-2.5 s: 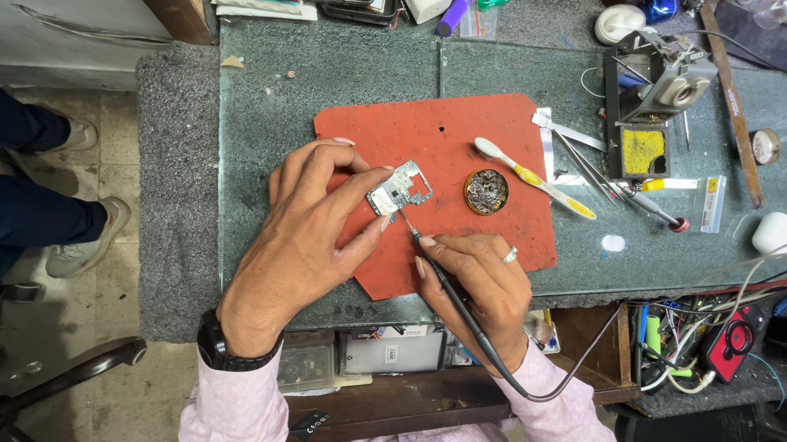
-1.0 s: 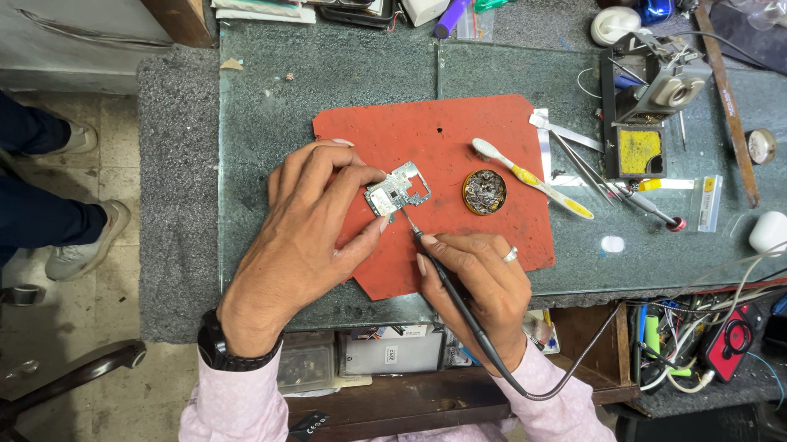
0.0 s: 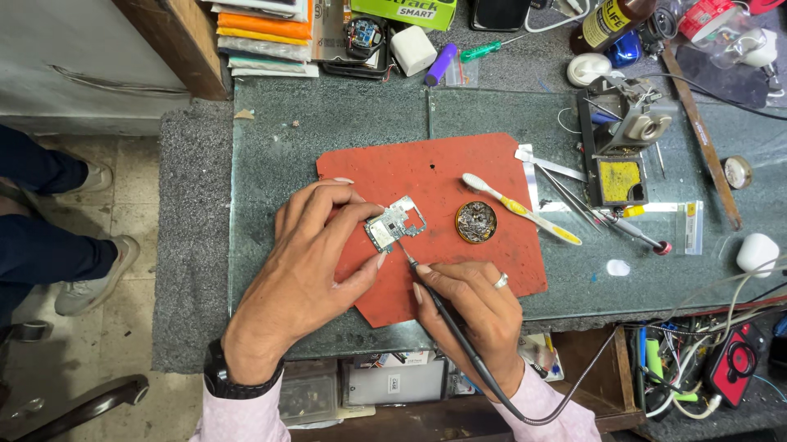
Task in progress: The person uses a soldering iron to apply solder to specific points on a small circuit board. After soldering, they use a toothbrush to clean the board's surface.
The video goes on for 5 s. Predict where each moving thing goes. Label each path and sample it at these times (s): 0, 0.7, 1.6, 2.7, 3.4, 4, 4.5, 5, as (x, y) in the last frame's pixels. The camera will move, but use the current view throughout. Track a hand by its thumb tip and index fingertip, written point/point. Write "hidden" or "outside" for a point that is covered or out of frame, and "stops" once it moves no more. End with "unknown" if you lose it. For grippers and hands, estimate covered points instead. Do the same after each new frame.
small circuit board: (393, 223) (394, 222) (393, 221) (394, 224) (393, 225) (395, 233) (395, 241) (395, 241)
black corded soldering iron: (450, 322) (451, 319) (450, 319) (449, 323) (460, 324) (474, 330) (457, 331) (452, 332)
left hand: (378, 266)/(377, 212) (378, 270)/(376, 211) (378, 266)/(376, 213) (387, 262)/(376, 212) (384, 259)/(377, 214) (358, 250)/(384, 205) stops
right hand: (420, 286)/(426, 271) (420, 285)/(426, 270) (423, 283)/(428, 269) (420, 285)/(424, 272) (427, 283)/(433, 269) (445, 281)/(451, 265) (417, 290)/(422, 273) (417, 295)/(419, 272)

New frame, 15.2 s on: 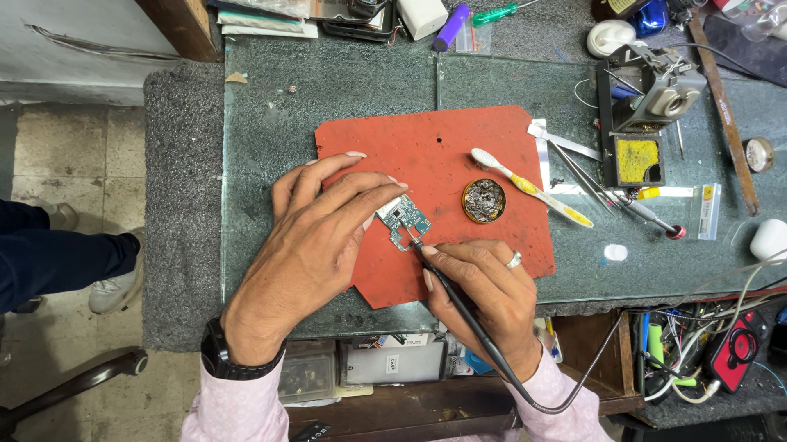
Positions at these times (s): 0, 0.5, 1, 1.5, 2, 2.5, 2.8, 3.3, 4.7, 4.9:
small circuit board: (402, 219) (402, 219) (402, 219) (403, 218) (402, 218) (401, 218) (402, 219) (404, 217) (397, 224) (387, 231)
black corded soldering iron: (466, 312) (466, 312) (466, 312) (465, 313) (466, 312) (464, 313) (472, 315) (550, 307) (477, 310) (470, 308)
right hand: (431, 272)/(431, 253) (430, 272)/(432, 253) (430, 271)/(432, 252) (431, 274)/(430, 254) (431, 270)/(431, 253) (430, 271)/(429, 252) (441, 271)/(443, 255) (508, 235)/(513, 221) (447, 268)/(449, 249) (439, 274)/(438, 254)

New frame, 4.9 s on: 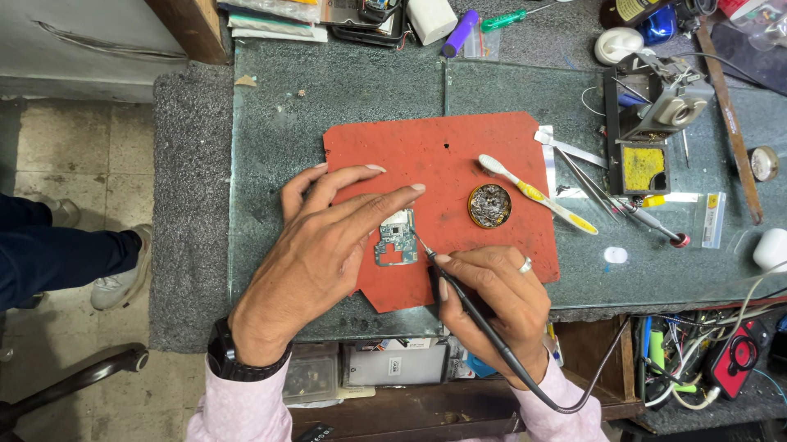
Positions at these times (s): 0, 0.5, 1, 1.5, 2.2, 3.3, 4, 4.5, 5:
left hand: (370, 234)/(417, 182) (367, 232)/(419, 185) (364, 234)/(417, 184) (367, 233)/(416, 186) (368, 232)/(416, 187) (368, 232)/(415, 188) (372, 232)/(414, 189) (387, 282)/(406, 200) (402, 282)/(407, 201)

